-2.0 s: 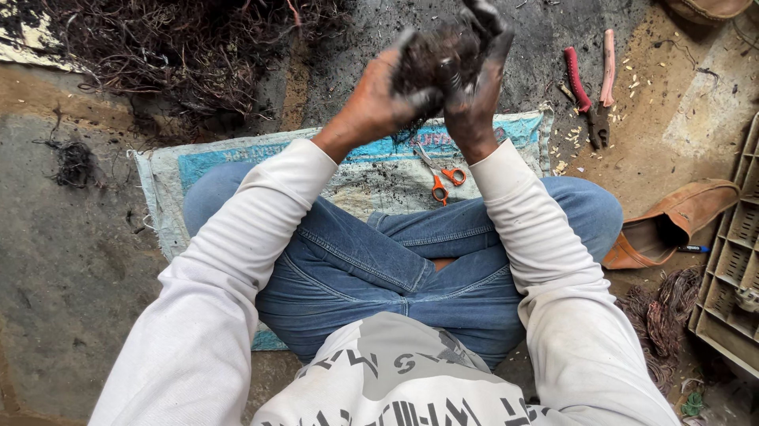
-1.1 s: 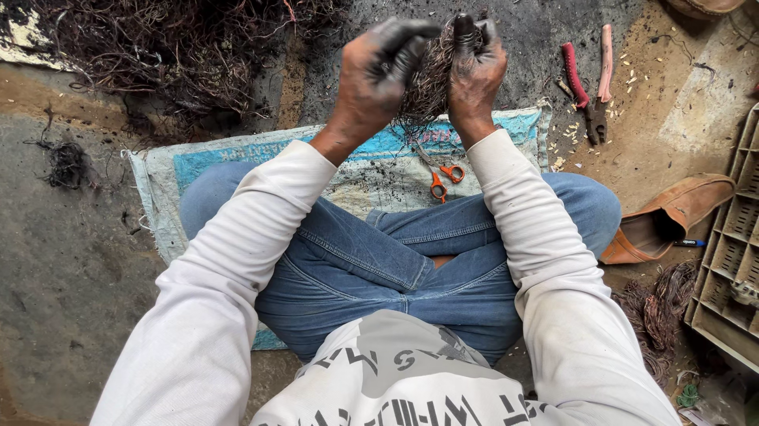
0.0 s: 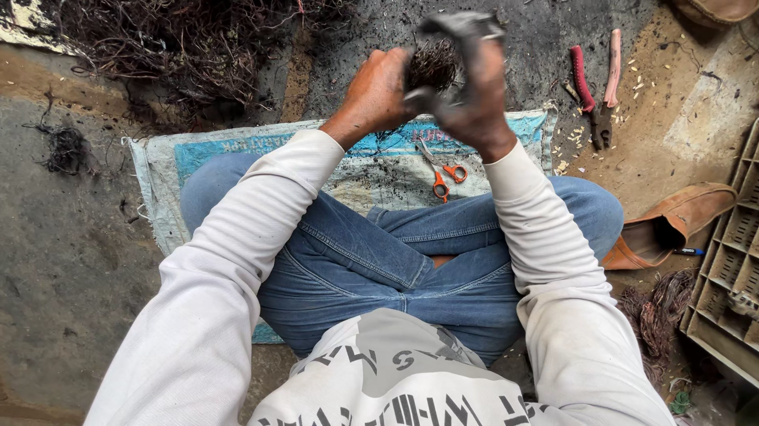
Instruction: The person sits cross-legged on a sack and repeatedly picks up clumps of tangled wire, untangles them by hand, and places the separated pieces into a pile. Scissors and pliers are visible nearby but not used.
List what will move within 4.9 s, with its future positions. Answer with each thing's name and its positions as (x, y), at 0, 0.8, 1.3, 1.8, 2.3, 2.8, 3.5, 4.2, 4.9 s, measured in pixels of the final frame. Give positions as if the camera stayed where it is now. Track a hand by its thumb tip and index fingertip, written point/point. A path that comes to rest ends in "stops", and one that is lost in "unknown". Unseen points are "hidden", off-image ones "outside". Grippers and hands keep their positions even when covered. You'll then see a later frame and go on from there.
clump of tangled dark wire: (432, 65) (410, 45) (406, 39) (418, 38) (427, 42) (421, 40) (417, 48) (418, 51) (419, 67)
left hand: (421, 93)/(418, 64) (406, 36)/(381, 14) (416, 42)/outside (437, 79)/(414, 3) (440, 97)/(417, 8) (434, 81)/(413, 8) (436, 74)/(404, 3) (422, 66)/(394, 13) (416, 57)/(416, 14)
right hand: (415, 85)/(435, 23) (489, 20)/(493, 16) (413, 96)/(419, 88) (414, 95)/(407, 85) (408, 97)/(439, 88) (424, 105)/(435, 92) (436, 66)/(461, 57) (465, 39)/outside (455, 64)/(425, 34)

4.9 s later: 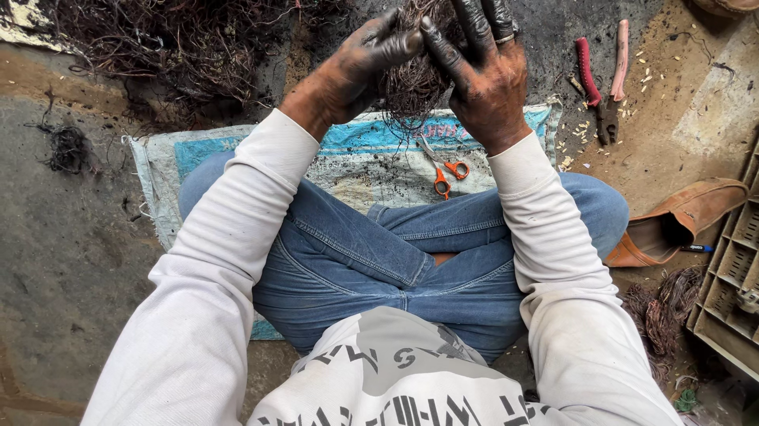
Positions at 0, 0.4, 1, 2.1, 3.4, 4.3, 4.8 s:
clump of tangled dark wire: (417, 62) (421, 50) (430, 63) (398, 32) (394, 28) (397, 27) (391, 31)
left hand: (414, 52)/(415, 7) (421, 60)/(413, 16) (419, 42)/(431, 42) (402, 24)/outside (384, 6)/outside (377, 33)/(341, 13) (408, 55)/(382, 31)
right hand: (454, 58)/(423, 27) (460, 40)/outside (441, 46)/(450, 14) (420, 67)/(412, 62) (459, 47)/(447, 37) (411, 76)/(392, 51) (430, 67)/(437, 22)

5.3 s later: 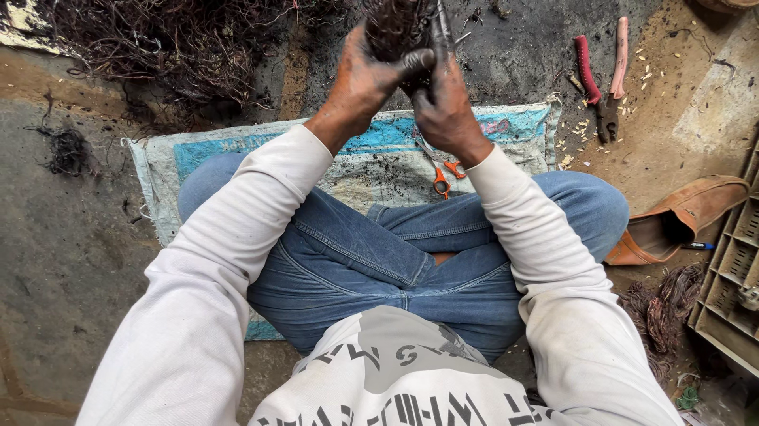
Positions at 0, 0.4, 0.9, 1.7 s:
left hand: (426, 66)/(407, 24) (430, 61)/(413, 15) (432, 54)/(406, 9) (408, 31)/outside
right hand: (419, 84)/(420, 37) (470, 43)/(471, 12) (478, 30)/(484, 22) (475, 41)/(481, 67)

